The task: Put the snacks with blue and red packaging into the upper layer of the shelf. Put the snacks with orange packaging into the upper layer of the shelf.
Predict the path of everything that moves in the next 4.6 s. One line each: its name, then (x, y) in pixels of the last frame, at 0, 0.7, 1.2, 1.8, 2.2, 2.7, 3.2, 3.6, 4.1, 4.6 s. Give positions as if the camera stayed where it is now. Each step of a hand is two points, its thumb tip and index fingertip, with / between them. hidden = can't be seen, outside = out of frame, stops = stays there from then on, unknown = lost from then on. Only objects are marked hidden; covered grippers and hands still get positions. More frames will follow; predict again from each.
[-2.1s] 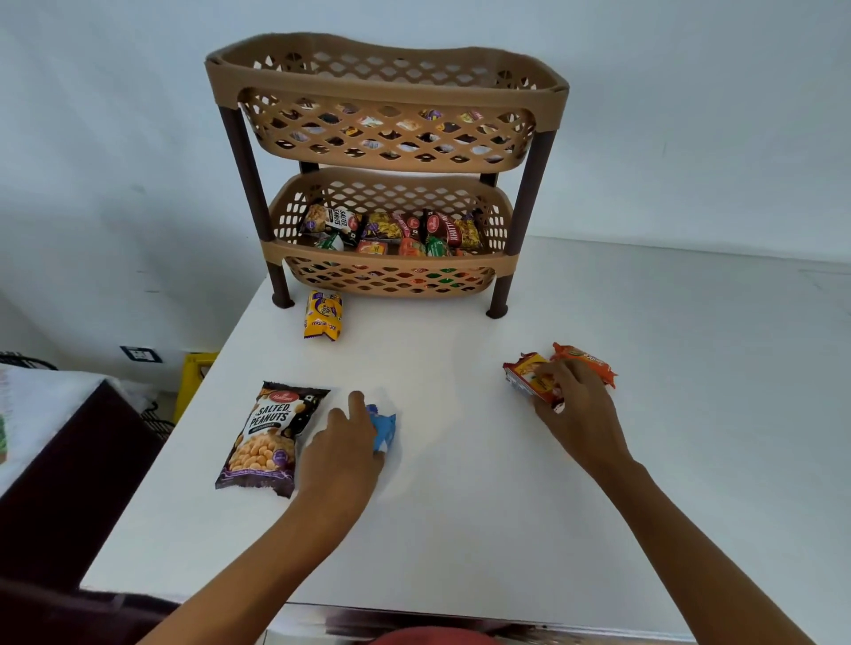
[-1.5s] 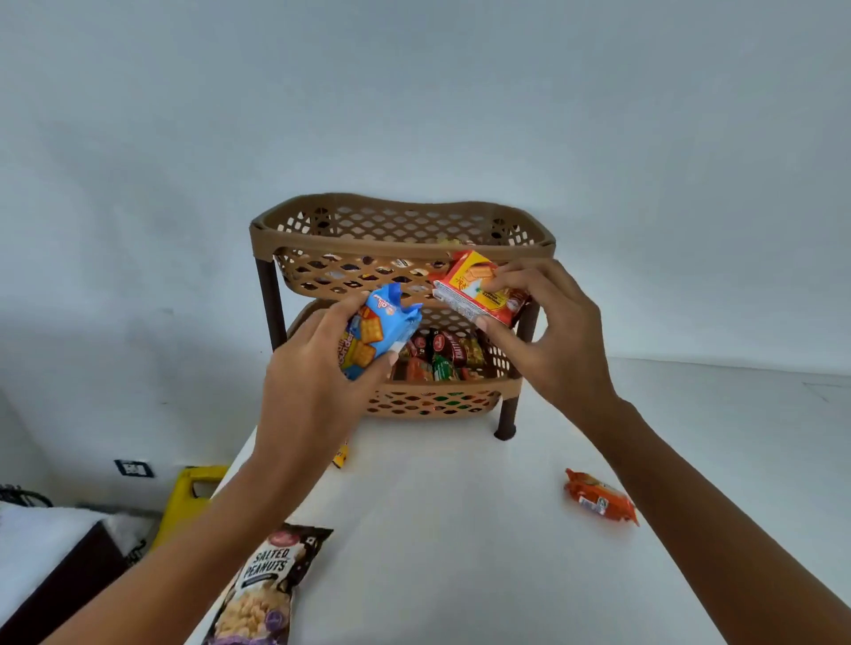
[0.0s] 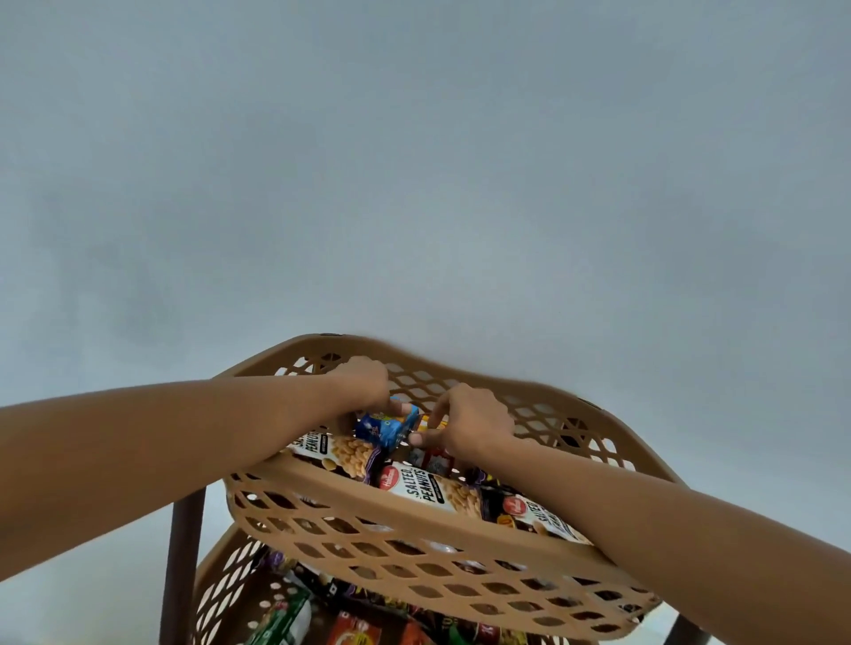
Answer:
orange snack packet: outside outside outside outside outside outside (388, 366) (351, 391) (341, 399) (332, 406)
left hand: (415, 403)/(368, 404) (473, 404)/(468, 386) (507, 600)/(481, 479) (517, 613)/(482, 496) (498, 631)/(499, 516) outside/(546, 559) (408, 373)/(357, 342) (381, 386)/(340, 362) unknown
right hand: (407, 435)/(434, 426) (569, 389)/(568, 382) outside outside outside outside/(615, 588) (524, 480)/(501, 495) (511, 484)/(496, 549) (506, 492)/(490, 539) (507, 495)/(489, 535)

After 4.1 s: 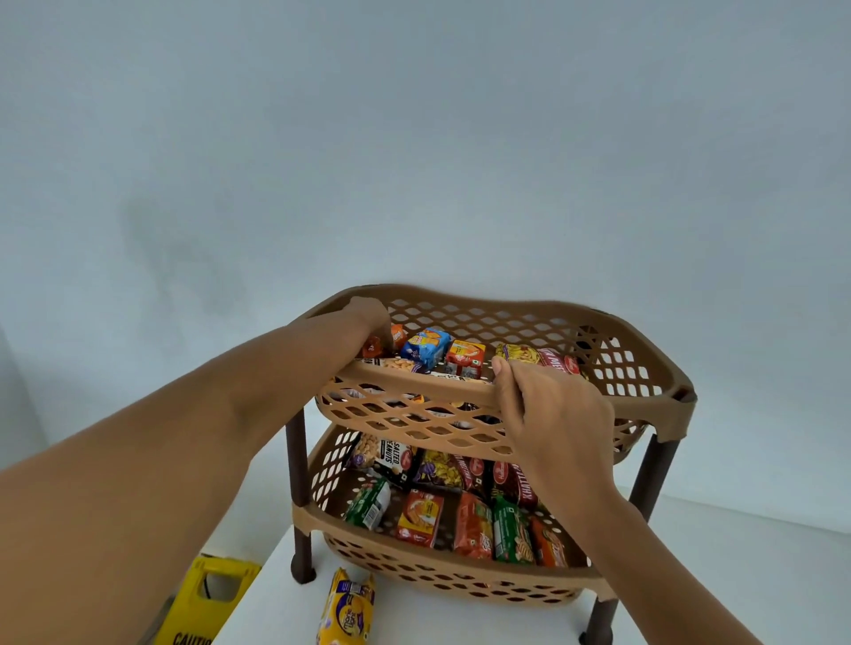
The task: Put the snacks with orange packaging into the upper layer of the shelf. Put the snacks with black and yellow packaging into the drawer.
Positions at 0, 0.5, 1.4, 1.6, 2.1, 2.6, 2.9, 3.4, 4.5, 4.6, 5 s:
orange snack packet: (386, 333) (381, 341) (367, 357) (367, 357) hidden hidden hidden hidden hidden hidden hidden
right hand: (501, 361)/(498, 398) (502, 363)/(497, 396) (533, 426)/(526, 400) (488, 590)/(471, 568) outside unknown

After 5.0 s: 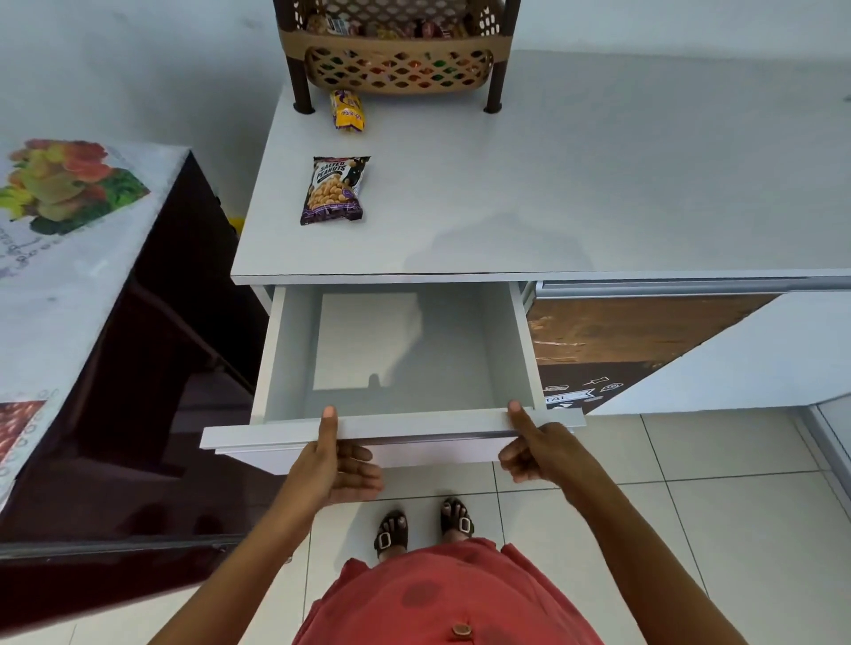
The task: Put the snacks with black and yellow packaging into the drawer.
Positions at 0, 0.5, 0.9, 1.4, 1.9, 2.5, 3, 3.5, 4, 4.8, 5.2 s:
black salted peanuts bag: (334, 189) (334, 189) (334, 189) (341, 177) (339, 187) (350, 206) (402, 333) (395, 352) (399, 340) (378, 333) (378, 333)
yellow snack packet: (347, 110) (347, 110) (347, 110) (347, 110) (343, 119) (408, 141) (473, 212) (490, 218) (465, 217) (432, 314) (431, 311)
left hand: (337, 405)/(372, 463) (348, 313)/(361, 351) (355, 210)/(325, 189) (361, 192)/(334, 153) (341, 208)/(332, 166) (342, 234)/(346, 187) (379, 355)/(408, 328) (367, 396)/(394, 369) (410, 346)/(417, 338) (352, 359)/(364, 357) (345, 367)/(358, 362)
right hand: (507, 403)/(503, 460) (487, 334)/(492, 351) (435, 216)/(431, 210) (365, 126)/(364, 107) (349, 135)/(333, 112) (411, 171)/(399, 135) (472, 247)/(470, 211) (489, 258)/(489, 221) (468, 265)/(462, 229) (443, 360)/(428, 329) (432, 348)/(426, 326)

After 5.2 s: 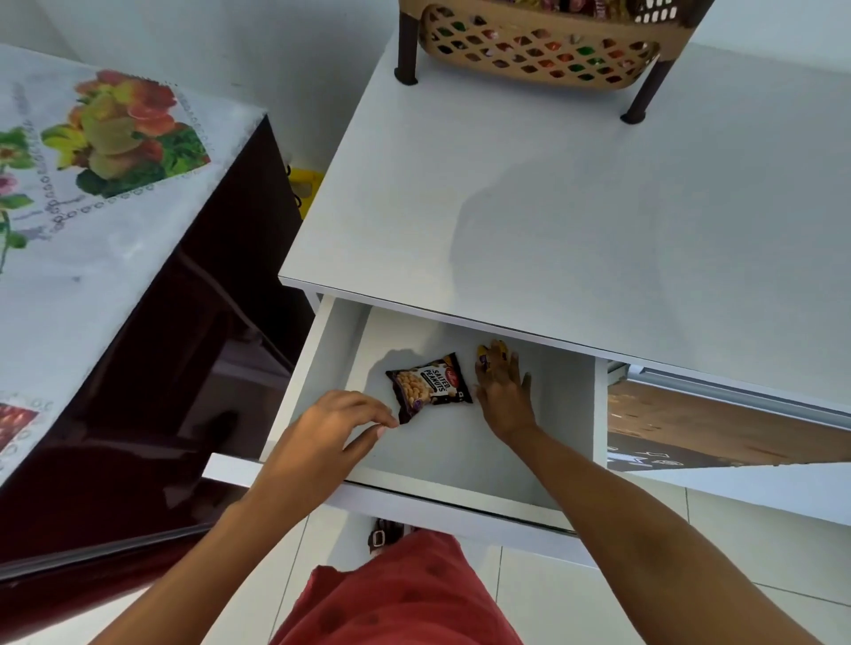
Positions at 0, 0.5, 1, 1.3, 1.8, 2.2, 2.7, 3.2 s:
yellow snack packet: (493, 356) (492, 399) (492, 399) (492, 399) hidden hidden hidden hidden
white drawer: (425, 508) (425, 508) (423, 503) (433, 462) (456, 385) (461, 346) (453, 334) (455, 333)
left hand: (381, 424)/(397, 419) (347, 478)/(366, 466) (332, 506)/(349, 491) (349, 454)/(366, 410) (422, 368)/(396, 285) (400, 318)/(387, 276) (395, 295)/(382, 274) (395, 262)/(407, 254)
right hand: (482, 388)/(481, 360) (507, 465)/(502, 443) (486, 537)/(492, 497) (495, 486)/(520, 424) (520, 396)/(555, 336) (538, 354)/(551, 320) (556, 339)/(550, 318) (558, 321)/(550, 315)

